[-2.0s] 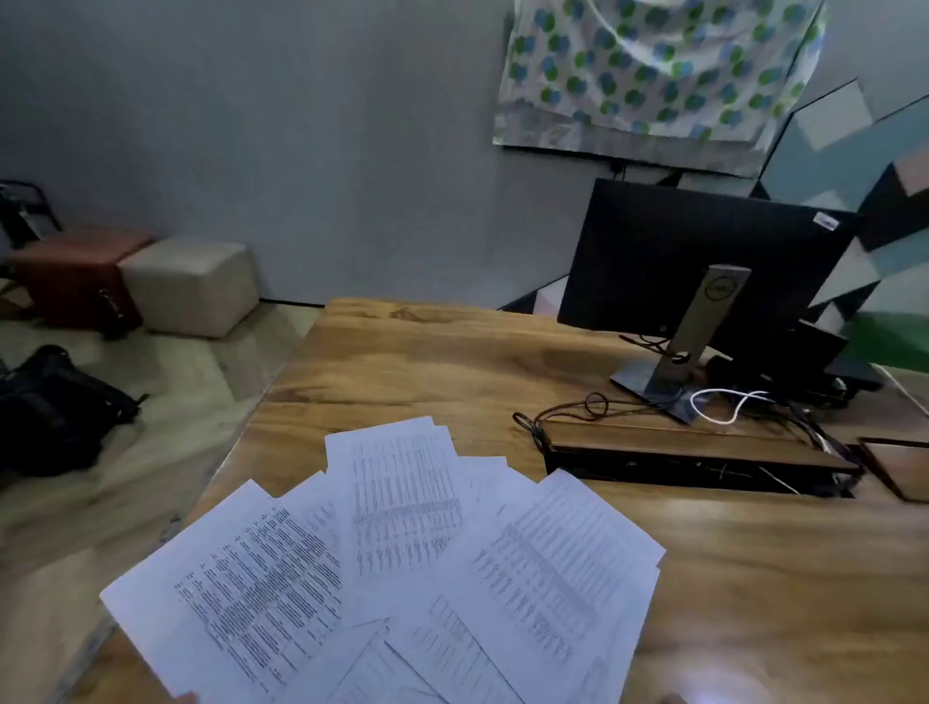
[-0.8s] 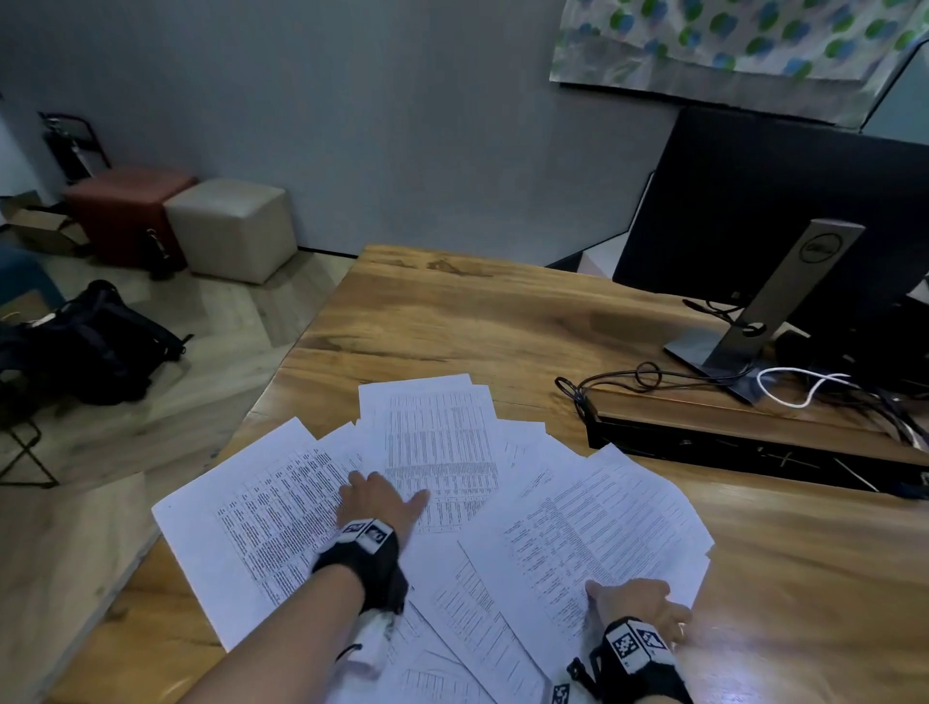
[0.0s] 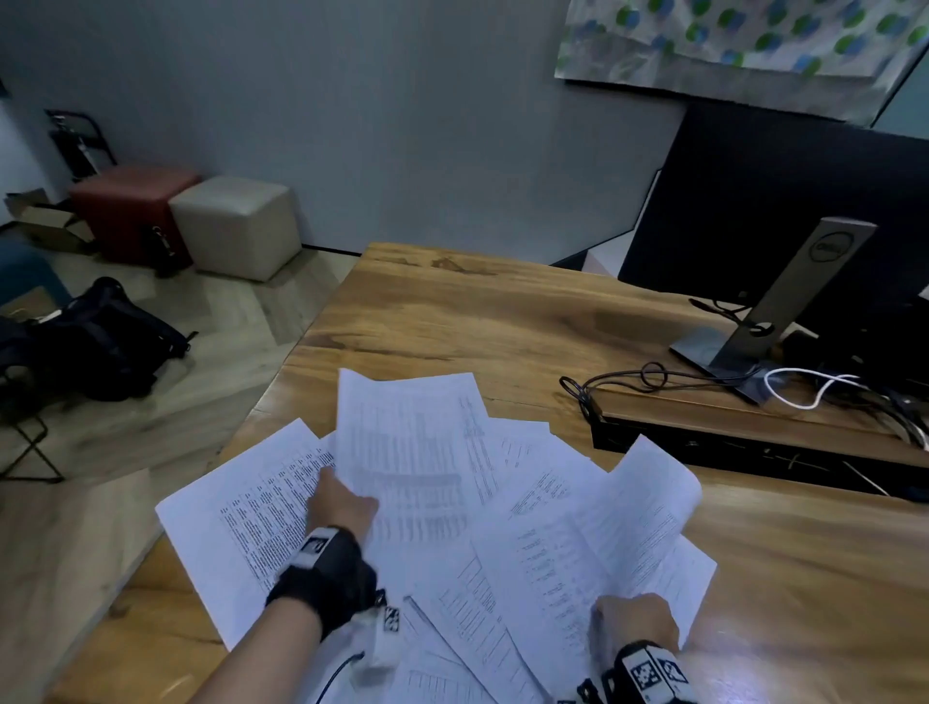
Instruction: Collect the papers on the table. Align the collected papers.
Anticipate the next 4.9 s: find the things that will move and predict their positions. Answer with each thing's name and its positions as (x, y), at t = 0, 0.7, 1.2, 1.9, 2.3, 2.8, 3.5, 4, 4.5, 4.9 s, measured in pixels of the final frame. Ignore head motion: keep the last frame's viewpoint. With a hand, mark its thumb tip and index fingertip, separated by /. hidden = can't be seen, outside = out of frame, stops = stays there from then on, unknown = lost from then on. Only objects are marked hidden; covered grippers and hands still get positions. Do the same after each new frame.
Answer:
stack of printed white paper sheets: (443, 540) (427, 551) (453, 544) (466, 489) (506, 414) (432, 503) (387, 535) (402, 540) (448, 499) (404, 545)
left hand: (367, 503)/(346, 484) (301, 572)/(241, 572) (259, 522)/(261, 498) (300, 489)/(301, 472) (311, 463)/(306, 447) (332, 499)/(341, 463) (299, 554)/(307, 527) (299, 567)/(305, 541) (302, 550)/(316, 528) (320, 518)/(342, 520)
right hand: (600, 612)/(610, 624) (607, 623)/(642, 644) (631, 591)/(639, 586) (627, 460)/(625, 425) (671, 424)/(648, 404) (503, 508)/(493, 491) (518, 540)/(576, 543) (568, 567)/(561, 569) (613, 473)/(598, 497) (475, 562)/(458, 542)

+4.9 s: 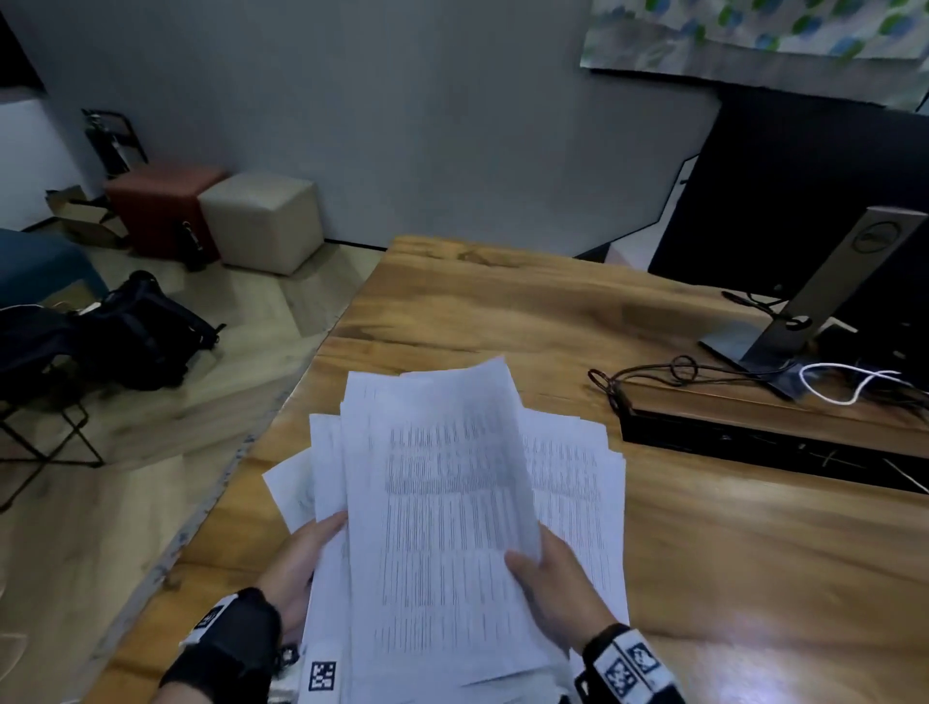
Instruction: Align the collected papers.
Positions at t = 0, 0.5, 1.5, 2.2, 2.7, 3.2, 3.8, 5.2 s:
stack of printed white paper sheets: (443, 530) (425, 543) (430, 536) (431, 526) (441, 529) (416, 540) (364, 548) (374, 526)
left hand: (362, 502)/(381, 505) (351, 553)/(353, 526) (334, 558)/(339, 533) (329, 551)/(340, 532) (366, 549)/(368, 523) (349, 564)/(354, 540) (265, 578)/(265, 548) (263, 563)/(272, 539)
right hand: (511, 549)/(494, 529) (555, 535)/(600, 537) (603, 529)/(588, 517) (703, 422)/(676, 425) (515, 546)/(498, 514) (508, 482)/(524, 475) (529, 466)/(534, 474) (565, 467)/(567, 447)

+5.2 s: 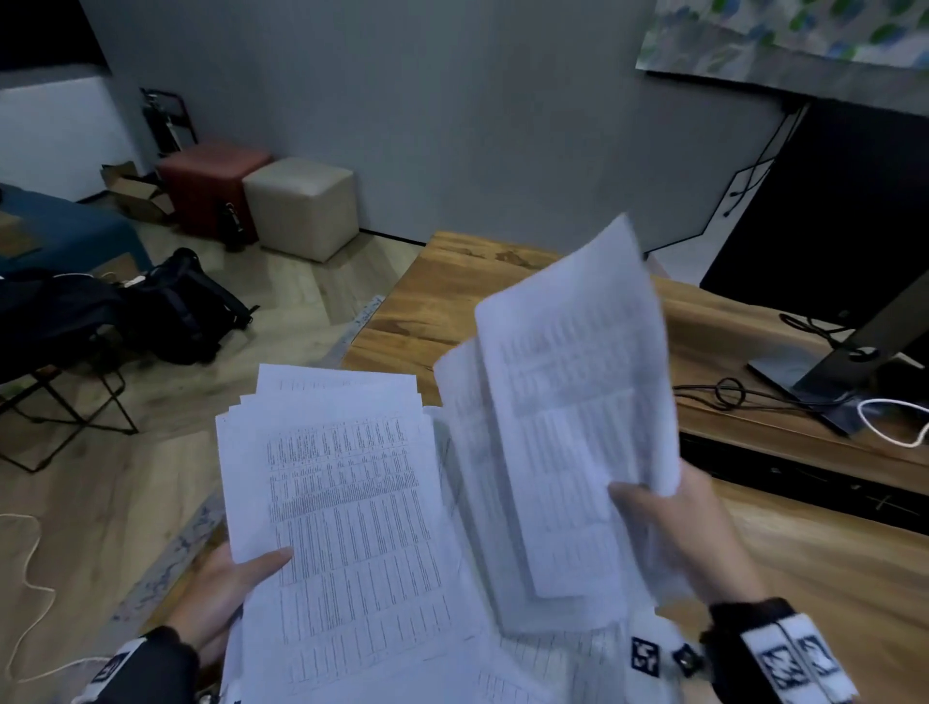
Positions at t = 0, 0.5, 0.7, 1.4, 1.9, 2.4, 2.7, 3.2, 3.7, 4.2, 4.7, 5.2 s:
stack of printed white paper sheets: (406, 530) (443, 510) (414, 542) (433, 541) (424, 535) (425, 539) (427, 542) (443, 533) (403, 558) (417, 560) (415, 558) (412, 555)
left hand: (292, 555)/(301, 531) (362, 567)/(361, 529) (352, 563)/(354, 535) (333, 568)/(337, 545) (318, 562)/(319, 541) (316, 567)/(319, 548) (317, 567)/(322, 549) (316, 559)/(320, 541) (306, 523)/(331, 526) (323, 575)/(319, 550) stops
right hand: (613, 490)/(616, 470) (514, 542)/(507, 518) (476, 583)/(484, 546) (592, 566)/(653, 583) (593, 564)/(594, 558) (565, 562)/(600, 554) (602, 565)/(609, 557) (656, 472)/(659, 467) (481, 559)/(470, 562) (536, 551)/(591, 555) (597, 569)/(598, 567) (588, 576)/(601, 571)

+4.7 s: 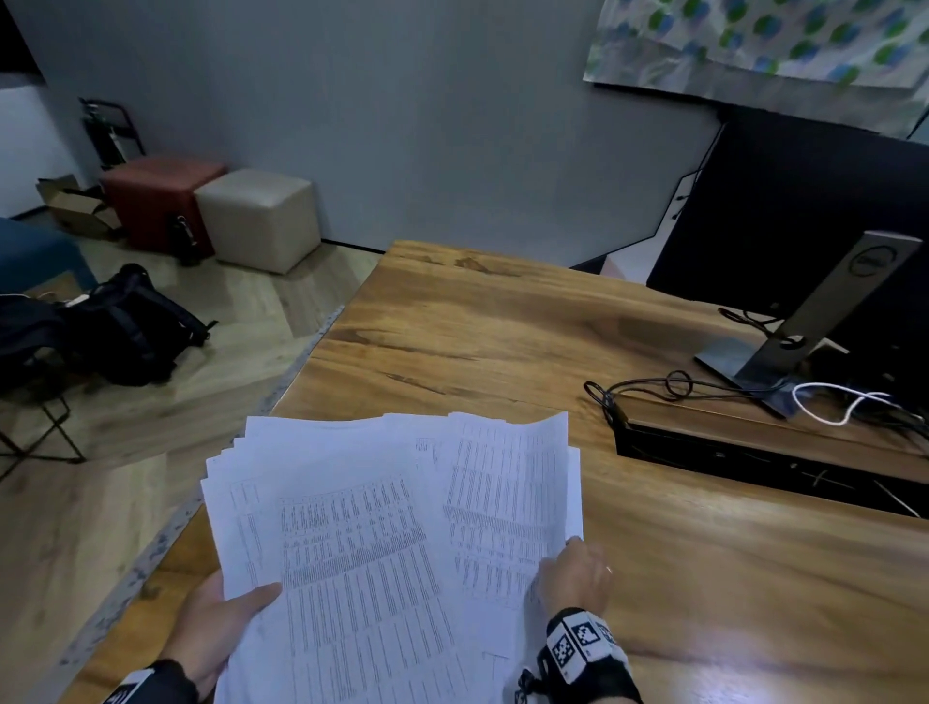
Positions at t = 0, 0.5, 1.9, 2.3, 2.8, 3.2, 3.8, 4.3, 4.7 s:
stack of printed white paper sheets: (377, 566) (375, 563) (370, 565) (402, 533) (364, 565) (354, 555) (340, 551) (348, 547) (368, 544)
left hand: (278, 586)/(273, 561) (277, 587)/(275, 562) (269, 581)/(276, 553) (264, 571)/(269, 576) (294, 560)/(295, 538) (278, 574)/(274, 540) (248, 587)/(243, 544) (250, 587)/(244, 540) (262, 581)/(257, 538)
right hand: (558, 561)/(559, 560) (549, 569)/(562, 563) (594, 478)/(586, 454) (522, 474)/(504, 448) (432, 563)/(419, 549) (462, 538)/(530, 520) (536, 553)/(545, 551) (563, 526)/(552, 513) (629, 464)/(622, 465)

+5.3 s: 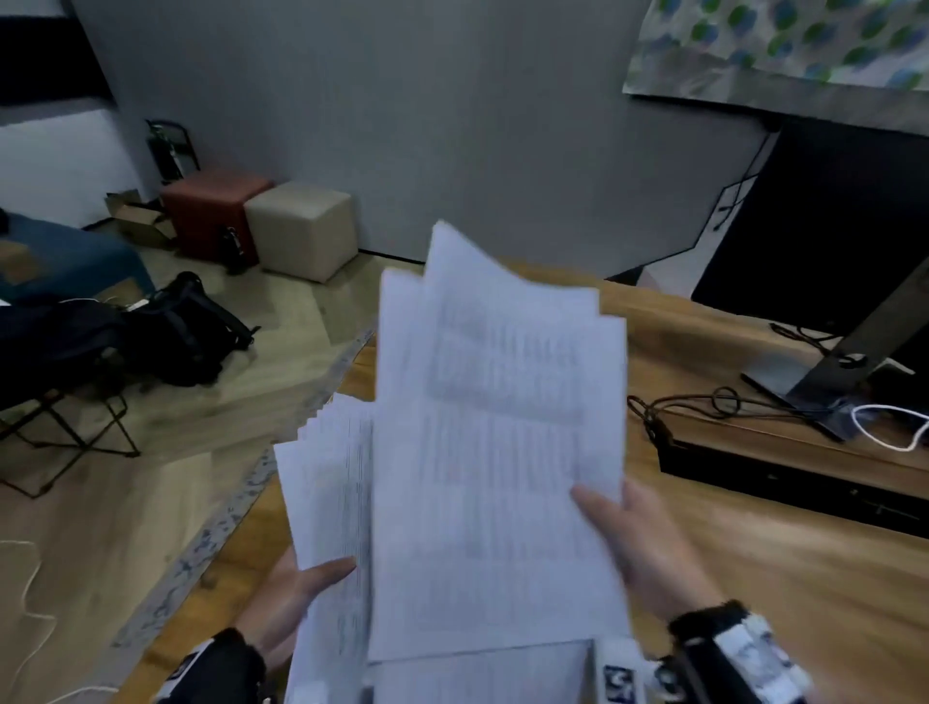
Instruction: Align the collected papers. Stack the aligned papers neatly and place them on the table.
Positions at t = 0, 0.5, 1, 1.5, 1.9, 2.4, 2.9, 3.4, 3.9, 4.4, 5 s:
stack of printed white paper sheets: (472, 486) (419, 552) (532, 542) (628, 582) (613, 590) (569, 542) (603, 596) (581, 593) (564, 582) (545, 550) (560, 531)
left hand: (363, 562)/(364, 529) (381, 567)/(373, 535) (438, 518)/(444, 542) (492, 587)/(418, 521) (451, 562)/(437, 533) (451, 442)/(442, 443) (540, 591)/(520, 535) (445, 562)/(370, 543) (390, 481)/(404, 476) (469, 503)/(472, 481) (484, 517)/(463, 489)
right hand: (567, 493)/(552, 485) (484, 584)/(484, 573) (585, 589)/(575, 546) (701, 631)/(684, 578) (694, 627)/(681, 584) (677, 604)/(663, 589) (717, 586)/(663, 587) (658, 629)/(648, 596) (639, 617)/(629, 591) (636, 585)/(614, 581) (627, 568)/(610, 540)

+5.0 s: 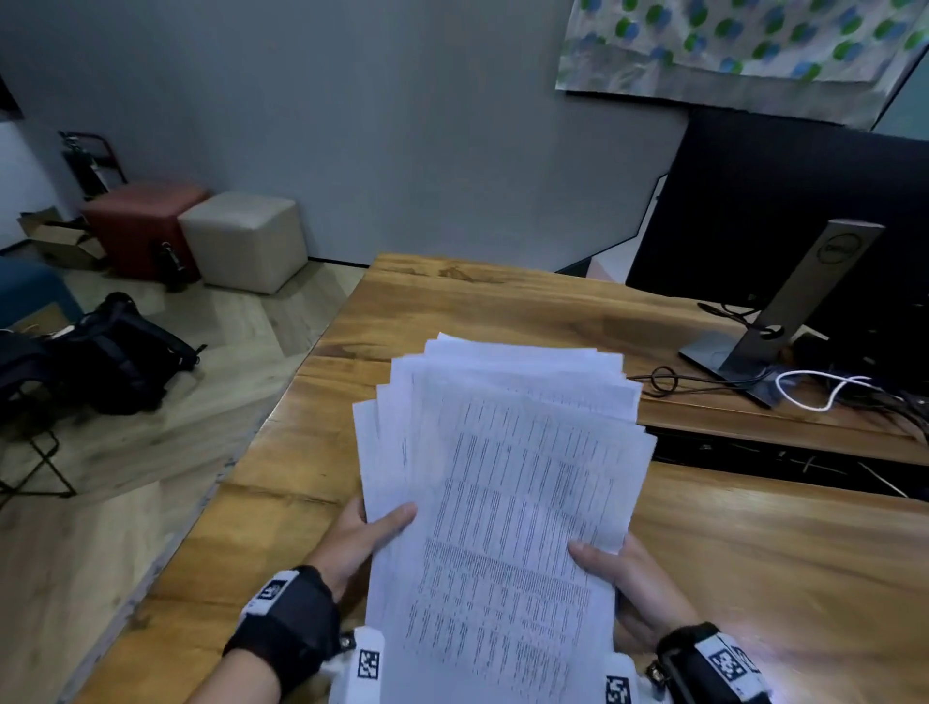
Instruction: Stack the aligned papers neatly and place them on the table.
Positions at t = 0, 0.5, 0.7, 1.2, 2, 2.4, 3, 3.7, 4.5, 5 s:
stack of printed white paper sheets: (501, 523) (504, 432) (497, 430) (500, 429) (498, 462) (492, 469) (493, 436) (493, 481) (515, 460) (513, 488)
left hand: (420, 517)/(407, 491) (441, 470)/(425, 422) (427, 459)/(419, 433) (414, 436)/(406, 396) (410, 467)/(421, 413) (438, 486)/(428, 450) (431, 460)/(419, 425) (416, 455)/(401, 397) (454, 447)/(430, 393) (456, 465)/(436, 414)
right hand: (567, 550)/(551, 525) (571, 486)/(575, 450) (566, 485)/(575, 447) (581, 463)/(577, 430) (581, 464)/(582, 429) (552, 484)/(562, 447) (555, 489)/(577, 453) (595, 469)/(605, 431) (604, 474)/(613, 427) (603, 491)/(608, 451)

